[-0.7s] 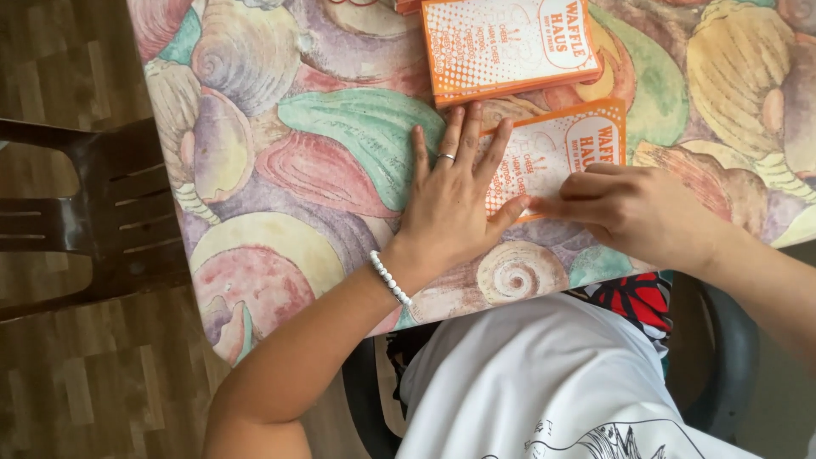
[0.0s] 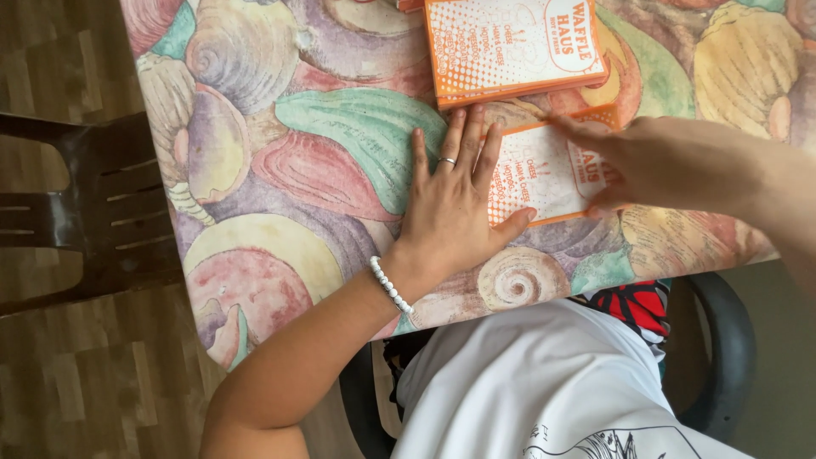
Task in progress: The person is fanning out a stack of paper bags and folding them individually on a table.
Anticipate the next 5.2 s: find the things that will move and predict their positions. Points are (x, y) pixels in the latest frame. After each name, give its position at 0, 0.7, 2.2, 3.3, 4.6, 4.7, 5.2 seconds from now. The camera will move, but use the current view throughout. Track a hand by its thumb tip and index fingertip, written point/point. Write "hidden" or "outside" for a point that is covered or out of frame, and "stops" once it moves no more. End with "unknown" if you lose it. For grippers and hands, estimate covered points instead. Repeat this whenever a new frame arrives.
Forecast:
stack of orange and white Waffle Haus paper bags: (542, 170) (548, 173) (534, 162) (557, 161) (544, 173) stops
left hand: (533, 212)/(496, 120) (533, 212)/(497, 125) (505, 177)/(481, 113) (488, 187)/(465, 187) (503, 242)/(498, 134) (505, 242)/(492, 146) (507, 241)/(503, 130)
right hand: (591, 212)/(557, 119) (552, 165)/(537, 110) (535, 144)/(556, 134) (585, 175)/(605, 117) (591, 231)/(541, 98) (581, 224)/(527, 96) (583, 230)/(513, 106)

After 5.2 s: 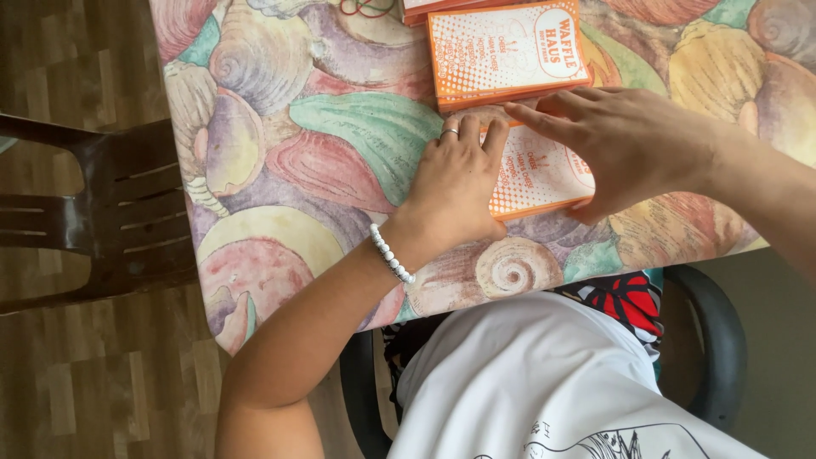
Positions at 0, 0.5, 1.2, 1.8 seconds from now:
left hand: (503, 235)/(498, 130) (501, 233)/(496, 133) (539, 220)/(494, 112) (511, 187)/(493, 129)
right hand: (573, 221)/(506, 107) (553, 223)/(495, 107) (547, 222)/(490, 96) (534, 210)/(501, 106)

